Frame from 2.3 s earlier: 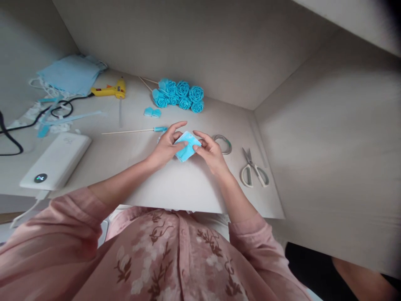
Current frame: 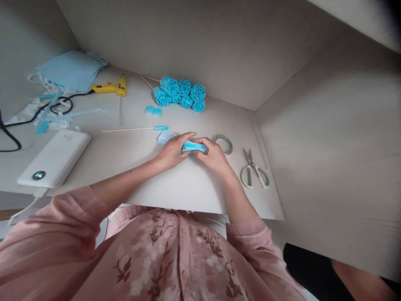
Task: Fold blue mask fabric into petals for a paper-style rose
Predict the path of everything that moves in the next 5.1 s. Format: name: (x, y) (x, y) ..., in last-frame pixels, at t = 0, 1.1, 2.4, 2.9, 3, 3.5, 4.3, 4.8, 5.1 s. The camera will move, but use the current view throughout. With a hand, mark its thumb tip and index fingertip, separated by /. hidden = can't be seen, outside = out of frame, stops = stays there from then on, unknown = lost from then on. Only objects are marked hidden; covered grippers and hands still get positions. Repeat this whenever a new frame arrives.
thick stack of blue and white mask fabric squares: (194, 147) (193, 141) (196, 144) (195, 144) (196, 144) (193, 137) (194, 141) (192, 136) (192, 137)
left hand: (187, 152)/(196, 135) (192, 141)/(192, 137) (191, 147)/(191, 146) (193, 146)/(192, 129) (195, 147)/(196, 139) (190, 139)/(191, 139) (192, 140)/(194, 143) (185, 134)/(190, 138) (188, 135)/(191, 139)
right hand: (196, 152)/(193, 145) (203, 141)/(206, 123) (200, 142)/(201, 130) (199, 143)/(199, 133) (199, 142)/(200, 132) (207, 139)/(205, 139) (204, 140)/(202, 143) (202, 142)/(200, 145) (204, 140)/(201, 142)

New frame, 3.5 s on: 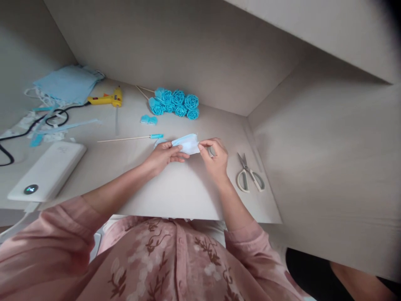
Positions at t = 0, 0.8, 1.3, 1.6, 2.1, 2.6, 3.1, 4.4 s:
thick stack of blue and white mask fabric squares: (187, 145) (188, 149) (186, 144) (186, 144) (190, 149) (187, 147) (182, 145) (185, 153)
left hand: (185, 147)/(186, 146) (187, 147)/(189, 150) (180, 142)/(185, 146) (182, 143)/(186, 146) (189, 148)/(189, 153) (183, 143)/(187, 149) (177, 138)/(179, 143) (181, 141)/(178, 150)
right hand: (201, 146)/(199, 146) (198, 147)/(196, 150) (196, 149)/(194, 152) (197, 147)/(196, 149) (197, 147)/(197, 146) (194, 150)/(193, 152) (188, 157)/(187, 159) (197, 147)/(196, 149)

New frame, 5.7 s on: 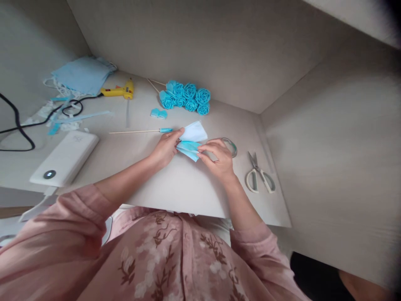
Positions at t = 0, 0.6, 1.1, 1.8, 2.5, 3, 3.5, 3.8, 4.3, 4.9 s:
thick stack of blue and white mask fabric squares: (190, 143) (197, 149) (198, 150) (195, 148) (196, 147) (194, 147) (197, 150) (199, 152) (194, 152) (194, 151)
left hand: (187, 128)/(185, 136) (194, 139)/(193, 144) (194, 137)/(193, 146) (192, 136)/(191, 141) (193, 139)/(192, 143) (191, 136)/(189, 141) (196, 140)/(195, 144) (197, 143)/(198, 146) (192, 135)/(192, 141) (192, 135)/(190, 141)
right hand: (197, 154)/(196, 151) (212, 142)/(212, 140) (210, 142)/(211, 143) (205, 146)/(203, 148) (216, 141)/(214, 137) (202, 147)/(202, 149) (213, 140)/(213, 137) (210, 141)/(210, 140) (203, 146)/(203, 148) (203, 149)/(203, 150)

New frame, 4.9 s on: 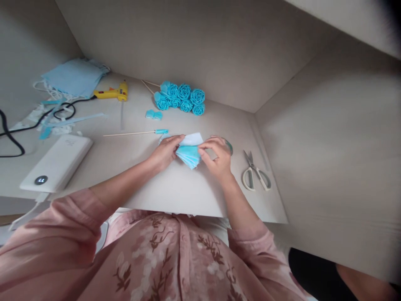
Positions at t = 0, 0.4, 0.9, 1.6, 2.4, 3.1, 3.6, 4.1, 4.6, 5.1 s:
thick stack of blue and white mask fabric squares: (190, 151) (194, 153) (192, 154) (191, 154) (188, 160) (190, 157) (185, 156) (182, 153) (183, 149) (185, 145)
left hand: (187, 136)/(186, 141) (191, 139)/(194, 142) (191, 138)/(195, 139) (190, 142)/(192, 141) (191, 147)/(192, 151) (190, 143)/(184, 151) (186, 140)/(185, 143) (182, 136)/(179, 141) (181, 135)/(179, 138) (179, 131)/(177, 135)
right hand: (199, 149)/(198, 150) (202, 143)/(203, 145) (202, 143)/(202, 145) (201, 145)/(200, 147) (192, 151)/(194, 149) (198, 145)/(196, 144) (194, 152)/(189, 154) (188, 157)/(181, 158) (195, 158)/(190, 143) (206, 144)/(206, 133)

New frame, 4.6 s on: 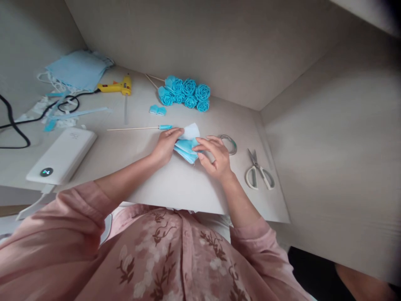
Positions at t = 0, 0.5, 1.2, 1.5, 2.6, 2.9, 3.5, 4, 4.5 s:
thick stack of blue and white mask fabric squares: (187, 145) (189, 141) (191, 144) (194, 150) (194, 154) (194, 154) (190, 150) (188, 148) (188, 146)
left hand: (185, 130)/(183, 134) (183, 126)/(182, 131) (186, 128)/(185, 133) (192, 134)/(191, 141) (193, 146)/(187, 120) (192, 148)/(187, 120) (187, 139)/(180, 118) (186, 137)/(179, 118) (184, 134)/(178, 118)
right hand: (199, 154)/(194, 139) (211, 140)/(211, 130) (208, 139)/(209, 127) (203, 141)/(203, 139) (209, 140)/(207, 140) (208, 141)/(203, 141) (203, 147)/(198, 147) (199, 152)/(194, 151) (193, 162)/(188, 140)

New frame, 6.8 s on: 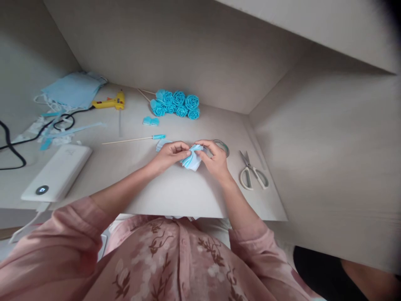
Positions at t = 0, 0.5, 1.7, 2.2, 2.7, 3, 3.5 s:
thick stack of blue and white mask fabric squares: (192, 158) (191, 156) (197, 144) (195, 146) (192, 146) stops
thin stack of pale blue mask fabric squares: hidden hidden (168, 149) (168, 149) (172, 147) (175, 154) (171, 159)
left hand: (193, 153)/(190, 153) (188, 145)/(186, 148) (162, 115)/(151, 92) (156, 149)/(162, 147) (167, 152)/(167, 155) (169, 158)/(170, 161) (154, 138)/(157, 132)
right hand: (197, 150)/(194, 144) (198, 148)/(198, 147) (202, 143)/(206, 130) (203, 147)/(202, 132) (193, 150)/(187, 149) (195, 148)/(190, 147) (198, 147)/(192, 145)

